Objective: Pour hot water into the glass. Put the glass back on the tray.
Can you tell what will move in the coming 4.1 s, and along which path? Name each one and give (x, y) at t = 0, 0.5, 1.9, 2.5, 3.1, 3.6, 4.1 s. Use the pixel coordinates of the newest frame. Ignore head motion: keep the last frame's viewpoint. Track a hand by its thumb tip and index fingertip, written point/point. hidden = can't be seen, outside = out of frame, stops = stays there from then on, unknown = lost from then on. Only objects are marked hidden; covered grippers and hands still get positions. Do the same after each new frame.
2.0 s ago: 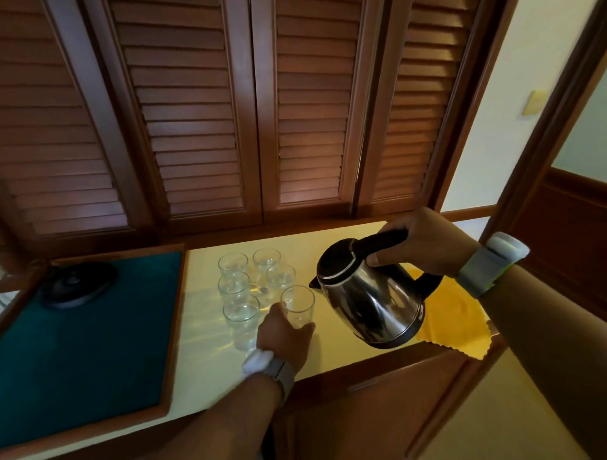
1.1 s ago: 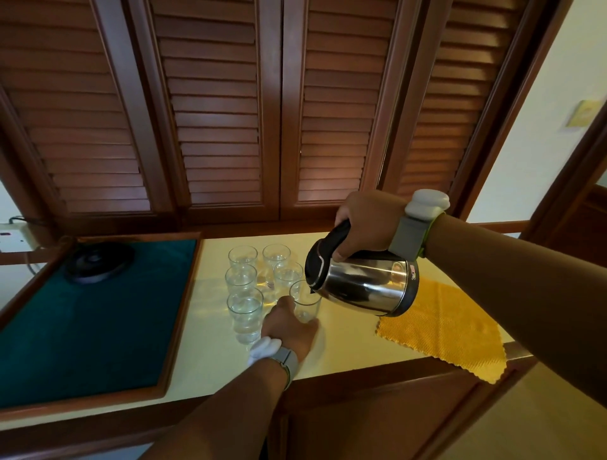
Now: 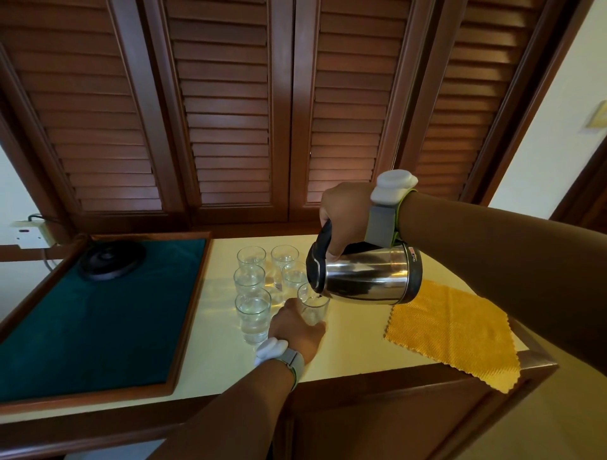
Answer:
steel electric kettle: (363, 271) (362, 271) (365, 272) (382, 292) (288, 227) (141, 204) (88, 214)
left hand: (323, 317)/(301, 303) (323, 318)/(300, 304) (322, 318)/(297, 302) (330, 325)/(302, 319) (288, 272)/(260, 225) (142, 236)/(111, 198) (86, 237)/(56, 210)
right hand: (330, 250)/(334, 230) (328, 252)/(333, 230) (330, 253)/(338, 234) (393, 262)/(395, 251) (309, 192)/(314, 182) (144, 174)/(164, 172) (111, 171)/(145, 195)

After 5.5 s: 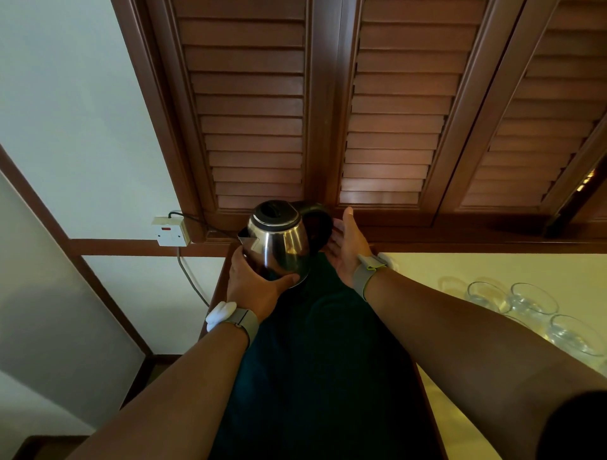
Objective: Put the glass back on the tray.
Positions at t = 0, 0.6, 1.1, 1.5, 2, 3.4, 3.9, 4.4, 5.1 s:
clear drinking glass: outside outside outside outside outside (370, 296) stops
clear drinking glass: (573, 341) (573, 341) (573, 341) (573, 341) (574, 404) (328, 294) stops
left hand: (299, 276)/(246, 245) (347, 263)/(334, 245) (592, 370)/(561, 330) outside/(529, 360) (589, 429)/(539, 383) (344, 312)/(322, 286) (343, 311)/(319, 283) (360, 297)/(336, 265) (557, 375)/(490, 320)
right hand: (347, 213)/(328, 220) (375, 226)/(369, 229) outside/(604, 297) outside (602, 408)/outside (355, 310)/(375, 289) (352, 304)/(374, 288) (412, 302)/(428, 271) (580, 356)/outside

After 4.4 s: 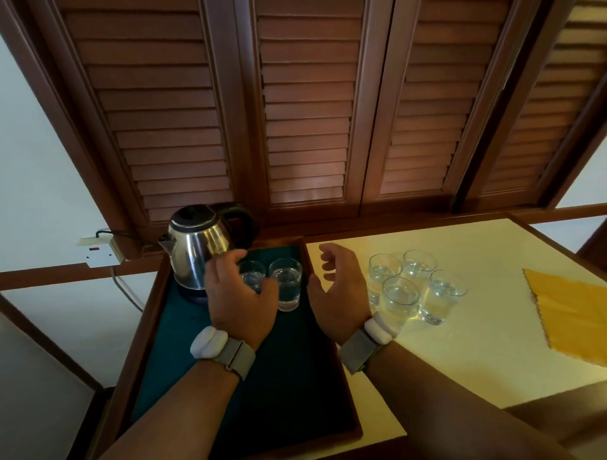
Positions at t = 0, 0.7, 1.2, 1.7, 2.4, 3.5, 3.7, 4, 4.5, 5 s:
clear drinking glass: (397, 303) (397, 303) (401, 299) (358, 279) (252, 311) stops
clear drinking glass: (442, 296) (442, 296) (446, 294) (412, 274) (297, 308) (295, 313) stops
clear drinking glass: (383, 273) (383, 273) (383, 273) (383, 273) (383, 273) (383, 273) (383, 273) (386, 273) (387, 270) (347, 255)
clear drinking glass: (417, 267) (417, 267) (417, 267) (417, 267) (417, 267) (417, 267) (417, 267) (420, 269) (423, 266) (404, 256)
left hand: (268, 278)/(244, 253) (429, 315)/(384, 282) (421, 314)/(389, 291) (380, 298)/(356, 274) (270, 325)/(254, 309) (335, 296)/(315, 271) (392, 299)/(367, 268) (404, 289)/(371, 263) (410, 282)/(377, 262) (371, 267)/(339, 237)
right hand: (312, 275)/(321, 247) (444, 297)/(469, 277) (433, 305)/(453, 289) (398, 290)/(420, 262) (285, 322)/(302, 303) (370, 303)/(376, 274) (414, 287)/(435, 264) (406, 283)/(434, 264) (412, 280)/(428, 266) (391, 272)/(412, 242)

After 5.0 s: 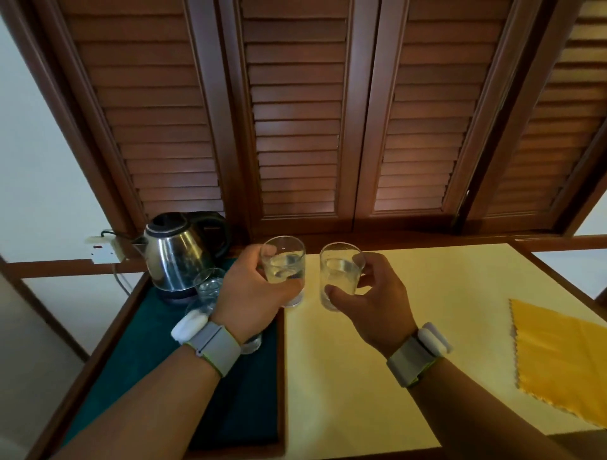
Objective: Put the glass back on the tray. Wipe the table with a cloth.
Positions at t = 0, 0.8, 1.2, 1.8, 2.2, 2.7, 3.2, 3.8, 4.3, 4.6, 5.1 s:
yellow cloth: (563, 359) (563, 359) (563, 359) (563, 359) (563, 359) (563, 359) (563, 359) (581, 366) (571, 362) (568, 362) (597, 348)
clear drinking glass: (284, 268) (188, 353) (192, 359) (195, 359) (191, 363) stops
clear drinking glass: (340, 273) (238, 350) (238, 357) (239, 359) (233, 361) stops
left hand: (303, 282)/(279, 251) (197, 375)/(188, 336) (201, 380)/(193, 344) (203, 381)/(195, 346) (178, 353)/(162, 317) (391, 322)/(393, 311) (558, 346)/(556, 347) (564, 348)/(539, 342) (530, 354)/(512, 350) (520, 347)/(504, 344) (539, 319)/(536, 317)
right hand: (327, 288)/(353, 261) (219, 365)/(247, 336) (219, 370)/(245, 348) (217, 376)/(245, 350) (224, 380)/(268, 322) (410, 334)/(403, 322) outside outside/(599, 360) outside/(594, 339) outside/(596, 348) outside

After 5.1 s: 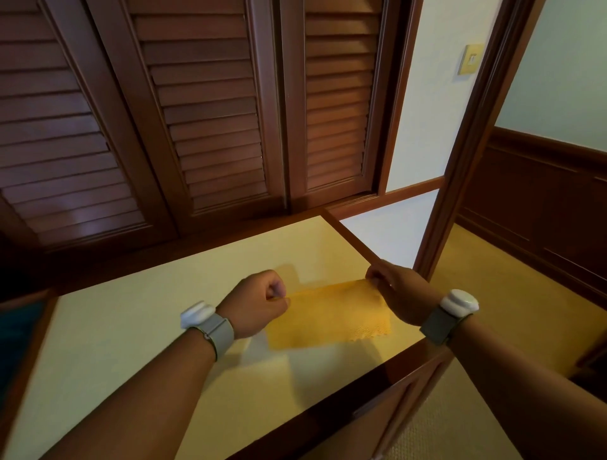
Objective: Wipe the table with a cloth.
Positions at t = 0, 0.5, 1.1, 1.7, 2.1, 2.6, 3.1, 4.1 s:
yellow cloth: (328, 314) (325, 325) (323, 339) (331, 316) (333, 313) (314, 325) (172, 445) (86, 337)
left hand: (288, 300)/(282, 299) (278, 310)/(278, 296) (300, 325)/(308, 332) (310, 346)/(311, 339) (316, 301)/(310, 305) (250, 297)/(255, 304) (23, 369)/(46, 362) outside/(14, 401)
right hand: (374, 278)/(366, 280) (360, 278)/(354, 273) (329, 323)/(322, 316) (338, 304)/(338, 310) (342, 281)/(338, 275) (290, 341)/(294, 324) outside/(123, 453) (40, 369)/(50, 341)

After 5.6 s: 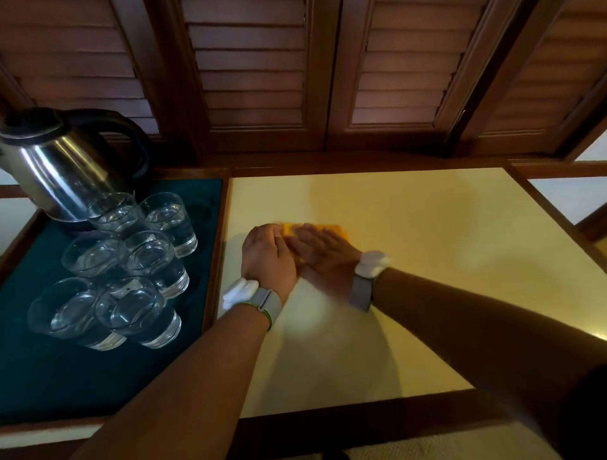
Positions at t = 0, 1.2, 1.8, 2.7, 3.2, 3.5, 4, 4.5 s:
yellow cloth: (313, 241) (401, 342) (366, 194) (475, 341) (418, 215) (397, 179) (468, 264) (506, 280)
left hand: (273, 233)/(279, 232) (298, 253)/(296, 245) (319, 247)/(307, 236) (327, 250)/(319, 243) (370, 245)/(360, 231) (370, 240)/(359, 226) (369, 241)/(357, 230) (407, 237)/(399, 225)
right hand: (295, 266)/(292, 239) (382, 368)/(372, 318) (348, 205)/(345, 186) (446, 355)/(443, 308) (391, 222)/(393, 199) (376, 189)/(376, 172) (447, 273)/(434, 249) (481, 286)/(467, 256)

